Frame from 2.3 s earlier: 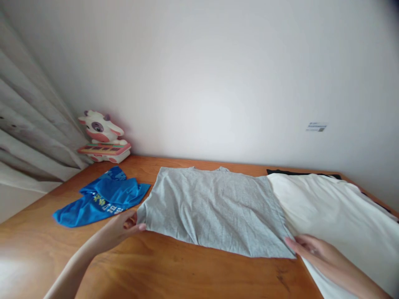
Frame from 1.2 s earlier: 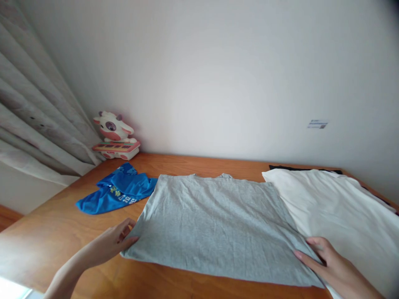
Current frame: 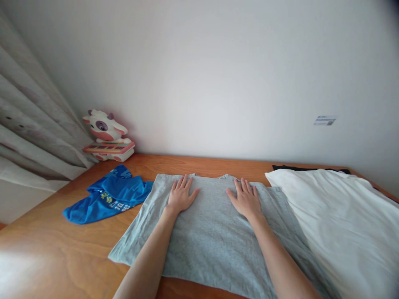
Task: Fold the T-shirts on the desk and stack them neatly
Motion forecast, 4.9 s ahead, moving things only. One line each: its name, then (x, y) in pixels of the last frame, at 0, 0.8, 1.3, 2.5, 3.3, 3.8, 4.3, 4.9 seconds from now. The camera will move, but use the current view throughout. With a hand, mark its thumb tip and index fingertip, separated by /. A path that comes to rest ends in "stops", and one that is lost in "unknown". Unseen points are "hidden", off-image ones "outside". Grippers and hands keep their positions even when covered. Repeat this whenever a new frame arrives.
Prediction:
gray T-shirt: (213, 228) (213, 228) (213, 228) (249, 239) outside outside outside (378, 280)
left hand: (198, 189)/(193, 178) (214, 218)/(221, 204) (189, 232)/(186, 211) (204, 169)/(200, 167) (336, 199)/(328, 187) (298, 164)/(288, 164) (292, 173)/(283, 162) outside
right hand: (229, 190)/(237, 180) (223, 204)/(224, 192) (237, 228)/(245, 212) (317, 252)/(308, 240) outside outside outside/(380, 298) outside

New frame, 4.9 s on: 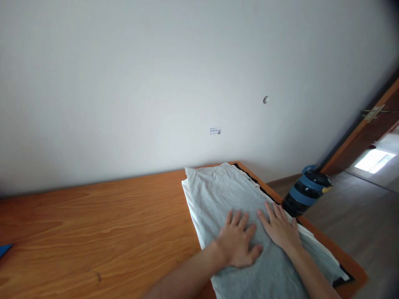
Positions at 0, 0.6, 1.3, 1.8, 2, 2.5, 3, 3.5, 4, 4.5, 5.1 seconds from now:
blue marathon T-shirt: (4, 250) (4, 250) (4, 250) (4, 250) (4, 250) outside (135, 247) (143, 232) (120, 240) (119, 242) (122, 266)
left hand: (264, 249)/(256, 223) outside (65, 272)/(84, 252) (66, 273)/(82, 255) (62, 272)/(76, 252) outside outside/(86, 289) (70, 273)/(81, 279) (46, 272)/(51, 258) (71, 273)/(88, 264) outside/(94, 257)
right hand: (261, 212)/(267, 202) (221, 193)/(227, 185) (160, 223)/(167, 209) (131, 246)/(136, 239) (130, 250)/(136, 243) (127, 256)/(136, 247) (130, 247)/(144, 229) (124, 257)/(131, 238) (139, 241)/(141, 236) (101, 278)/(106, 253) (101, 292)/(99, 262)

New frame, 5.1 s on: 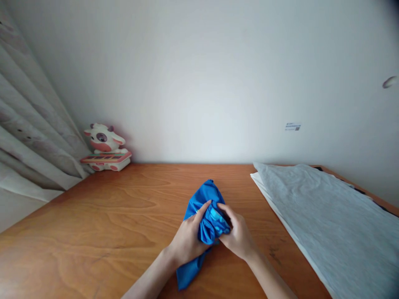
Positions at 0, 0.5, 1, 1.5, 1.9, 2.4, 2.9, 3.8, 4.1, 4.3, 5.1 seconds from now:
blue marathon T-shirt: (204, 224) (177, 215) (186, 222) (195, 233) (194, 228) (193, 229) (197, 231) (197, 231) (196, 228) (198, 224) (197, 220)
left hand: (214, 240)/(209, 201) (159, 189)/(148, 184) (206, 230)/(206, 216) (194, 219)/(187, 220) (186, 212)/(180, 201) (191, 221)/(190, 203) (189, 222)/(187, 202) (171, 190)/(168, 184) (181, 193)/(176, 184) (182, 187)/(174, 179) (207, 240)/(209, 228)
right hand: (217, 226)/(214, 205) (223, 206)/(232, 194) (215, 218)/(217, 204) (242, 204)/(252, 221) (233, 204)/(233, 199) (227, 209)/(230, 219) (234, 206)/(236, 208) (225, 200)/(232, 192) (226, 192)/(231, 187) (222, 191)/(227, 182) (223, 209)/(227, 217)

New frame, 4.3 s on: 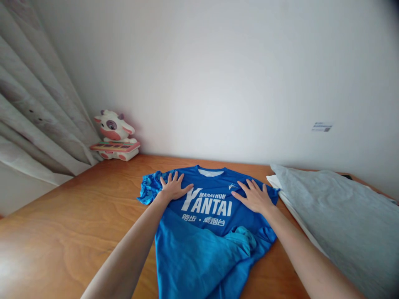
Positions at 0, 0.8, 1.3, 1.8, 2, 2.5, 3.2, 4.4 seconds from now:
blue marathon T-shirt: (207, 224) (209, 221) (210, 223) (213, 211) (213, 209) (217, 197) (213, 231) (207, 238)
left hand: (192, 184)/(183, 174) (223, 249)/(224, 234) (188, 197)/(184, 200) (171, 188)/(168, 196) (185, 226)/(181, 207) (183, 200)/(180, 201) (156, 237)/(143, 247) (163, 189)/(163, 183)
right hand: (235, 192)/(240, 182) (239, 214)/(242, 222) (250, 219)/(252, 226) (277, 199)/(262, 199) (249, 233)/(248, 211) (267, 210)/(276, 216) (286, 265)/(279, 245) (265, 213)/(265, 205)

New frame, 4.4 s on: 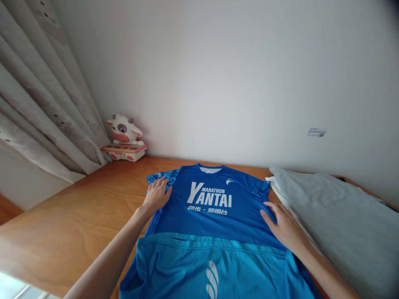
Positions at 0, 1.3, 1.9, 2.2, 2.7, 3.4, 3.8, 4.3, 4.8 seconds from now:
blue marathon T-shirt: (211, 233) (212, 229) (212, 228) (212, 228) (209, 223) (212, 224) stops
left hand: (170, 187)/(170, 181) (182, 195)/(175, 185) (181, 195)/(174, 184) (170, 186)/(164, 180) (157, 175)/(157, 174) (190, 197)/(191, 188) (179, 198)/(184, 193) (177, 200)/(182, 198) (183, 197)/(185, 196)
right hand: (264, 209)/(264, 203) (268, 192)/(279, 187) (257, 192)/(262, 188) (251, 194)/(257, 189) (214, 197)/(215, 191) (210, 200)/(208, 196) (200, 185)/(203, 187) (200, 181)/(205, 179) (207, 193)/(201, 187)

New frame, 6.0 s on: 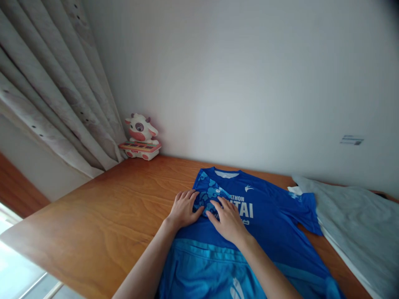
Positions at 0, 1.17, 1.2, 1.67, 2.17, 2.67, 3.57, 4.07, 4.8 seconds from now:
right hand: (209, 211)/(210, 201) (228, 200)/(223, 202) (231, 199)/(226, 201) (251, 192)/(251, 191) unknown

